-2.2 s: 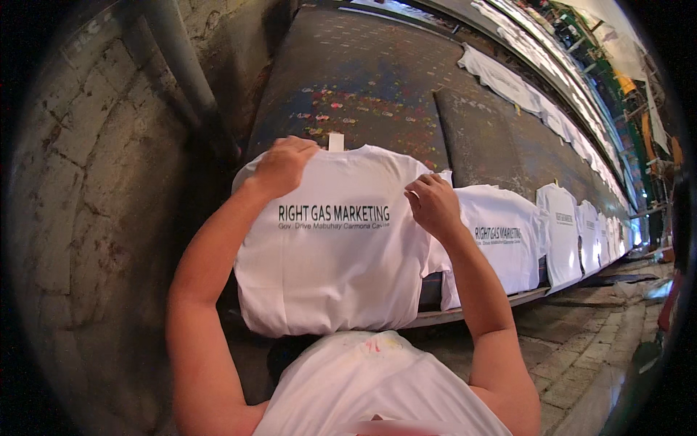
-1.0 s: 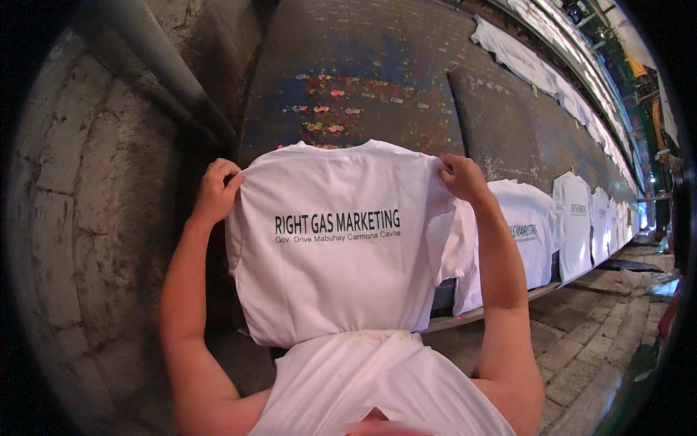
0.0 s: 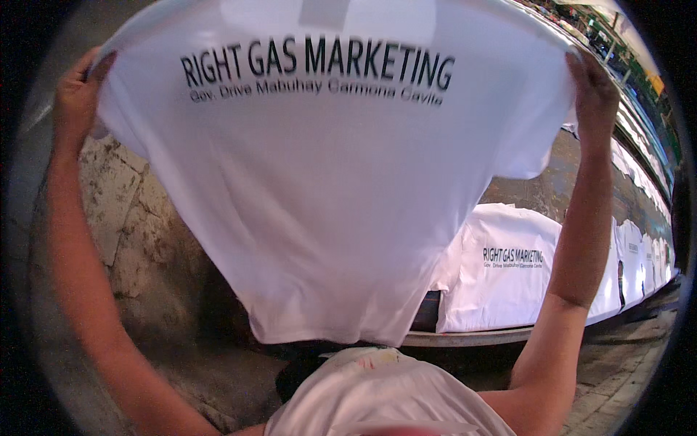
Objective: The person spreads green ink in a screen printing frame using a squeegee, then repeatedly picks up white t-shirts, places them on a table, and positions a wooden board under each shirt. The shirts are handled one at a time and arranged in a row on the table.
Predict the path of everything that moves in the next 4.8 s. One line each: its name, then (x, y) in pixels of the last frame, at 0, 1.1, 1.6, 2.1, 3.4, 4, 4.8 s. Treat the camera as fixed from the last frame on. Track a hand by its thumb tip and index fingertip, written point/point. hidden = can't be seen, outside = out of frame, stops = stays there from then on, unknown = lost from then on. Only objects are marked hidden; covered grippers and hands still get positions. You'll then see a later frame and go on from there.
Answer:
white printed t-shirt: (321, 153) hidden (288, 45) (329, 284) (343, 248) stops
orange wooden board: hidden (323, 157) (323, 157) (323, 157) (339, 138) (421, 78) (494, 151)

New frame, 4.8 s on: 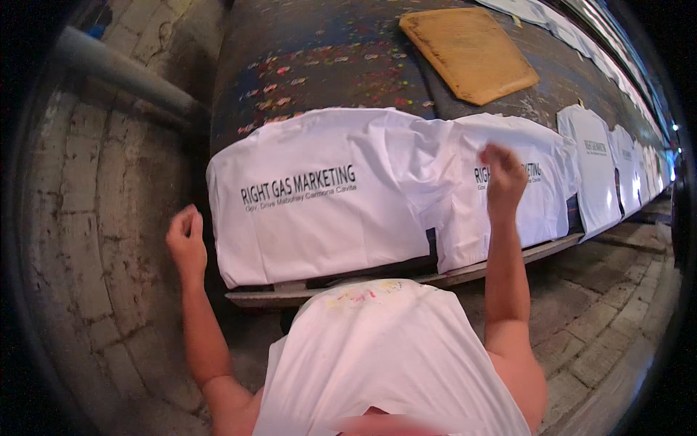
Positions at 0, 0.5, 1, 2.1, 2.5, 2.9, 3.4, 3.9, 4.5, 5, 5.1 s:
white printed t-shirt: (316, 196) (313, 196) (309, 194) (264, 133) (267, 113) (263, 50) (274, 154) (284, 175) (289, 181) (306, 182) (306, 182)
left hand: (199, 217)/(194, 211) (228, 269)/(224, 266) (212, 266)/(211, 263) (64, 156)/(57, 126) (70, 133)/(67, 117) (100, 88)/(96, 72) (177, 221)/(175, 207) (211, 254)/(211, 249) (208, 245)/(206, 241) (215, 246)/(209, 235) (242, 256)/(237, 247)
right hand: (485, 153)/(487, 147) (427, 237)/(432, 232) (426, 231)/(433, 228) (535, 38)/(519, 4) (567, 12)/(552, 0) outside (403, 194)/(401, 188) (401, 229)/(400, 224) (397, 232)/(397, 226) (411, 243)/(412, 235) (431, 239)/(433, 233)

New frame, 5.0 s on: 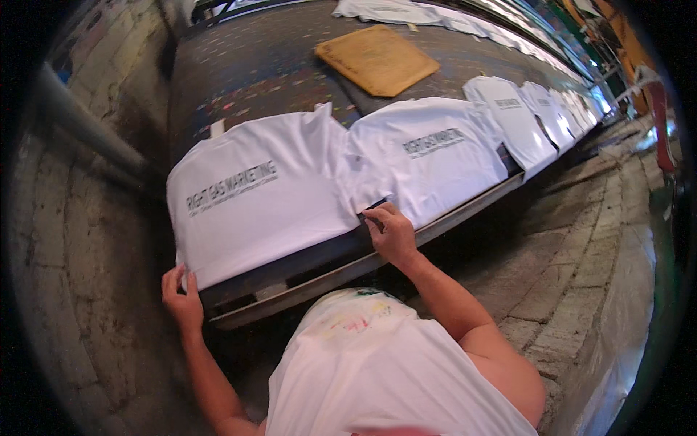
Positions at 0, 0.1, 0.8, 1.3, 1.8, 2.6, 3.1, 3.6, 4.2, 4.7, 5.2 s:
white printed t-shirt: (430, 158) (430, 158) (442, 157) (445, 155) (465, 84) (418, 50) (418, 133) (407, 153) (420, 150) stops
white printed t-shirt: (512, 120) (512, 120) (512, 120) (512, 120) (512, 120) (512, 120) (512, 120) (512, 120) (512, 120) (512, 120) (486, 138)
left hand: (191, 276)/(184, 266) (221, 275)/(213, 267) (388, 234)/(379, 233) (397, 217)/(391, 216) (381, 21)/outside outside (320, 194)/(319, 190) (334, 239)/(333, 237) (396, 193)/(388, 187) (510, 181)/(511, 178) (533, 177)/(535, 173)
right hand: (371, 219)/(370, 212) (387, 211)/(386, 204) (495, 177)/(498, 173) (501, 162)/(500, 165) (572, 77)/(568, 67) (530, 46)/(524, 44) (488, 148)/(485, 145) (484, 181)/(482, 178) (492, 177)/(492, 172) (540, 159)/(543, 156) (510, 187)/(505, 187)

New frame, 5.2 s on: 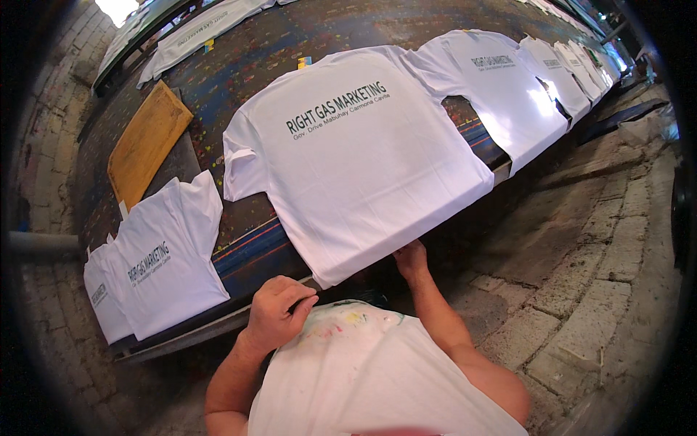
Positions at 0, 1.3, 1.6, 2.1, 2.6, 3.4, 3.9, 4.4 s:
white printed t-shirt: (359, 158) (364, 162) (358, 162) (352, 152) (347, 160) (335, 15) outside outside
left hand: (313, 299)/(311, 295) (454, 302)/(465, 288) (415, 261)/(415, 244) (251, 144)/(246, 137) (236, 126)/(234, 128) unknown
right hand: (408, 234)/(403, 231) (425, 227)/(421, 205) (468, 251)/(453, 238) (427, 78)/(425, 72) (394, 64)/(395, 65) outside unknown

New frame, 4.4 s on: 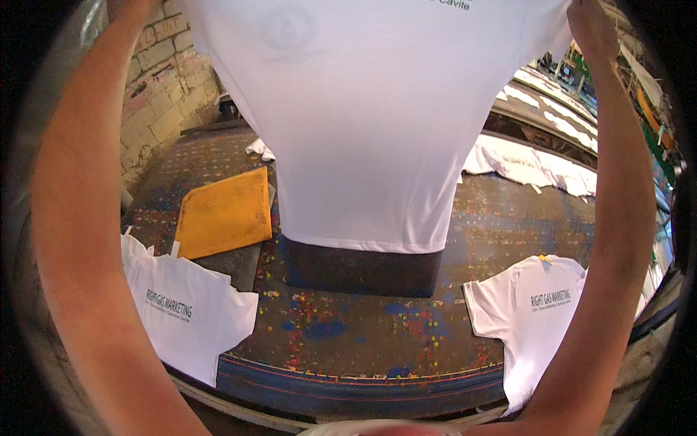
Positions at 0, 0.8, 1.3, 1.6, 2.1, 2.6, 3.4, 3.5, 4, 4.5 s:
white printed t-shirt: (365, 109) (372, 161) (365, 126) (362, 227) (353, 407) (357, 369) (355, 344) (354, 343) (355, 336) (297, 332)
right hand: outside (628, 107)/(625, 96) (598, 36)/(601, 35) unknown

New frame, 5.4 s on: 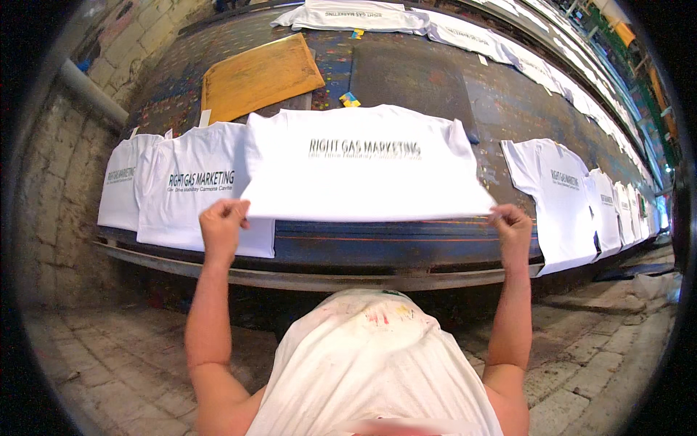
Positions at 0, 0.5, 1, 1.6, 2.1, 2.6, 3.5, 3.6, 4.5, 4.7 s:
white printed t-shirt: (365, 166) (358, 201) (357, 213) stops
orange wooden board: (261, 77) (261, 77) (261, 77) (261, 77) (263, 82) (258, 93) (385, 56) (391, 59) (416, 70) (418, 66)
dark flat board: (285, 105) (285, 105) (285, 105) (285, 105) (285, 105) (280, 126) (379, 108) (384, 112) (426, 113) (431, 103)
dark flat board: (412, 82) (412, 82) (412, 82) (412, 82) (412, 82) (412, 82) (412, 82) (412, 82) (403, 131) (400, 123)
left hand: (245, 200)/(245, 207) (257, 252)/(254, 252) (252, 258)/(246, 249) (232, 119)/(216, 107) (212, 97)/(204, 104) (209, 84)/(210, 91) (318, 40)/(319, 37) (329, 42)/(330, 40) (335, 94)/(324, 99) (330, 74)/(325, 85)
right hand: (494, 215)/(491, 212) (466, 262)/(468, 256) (477, 219)/(475, 216) (357, 133)/(355, 119) (314, 89)/(316, 89) (310, 108)/(312, 107) (462, 78)/(467, 72) (470, 86)/(475, 80) (466, 118)/(463, 118) (463, 105)/(456, 107)

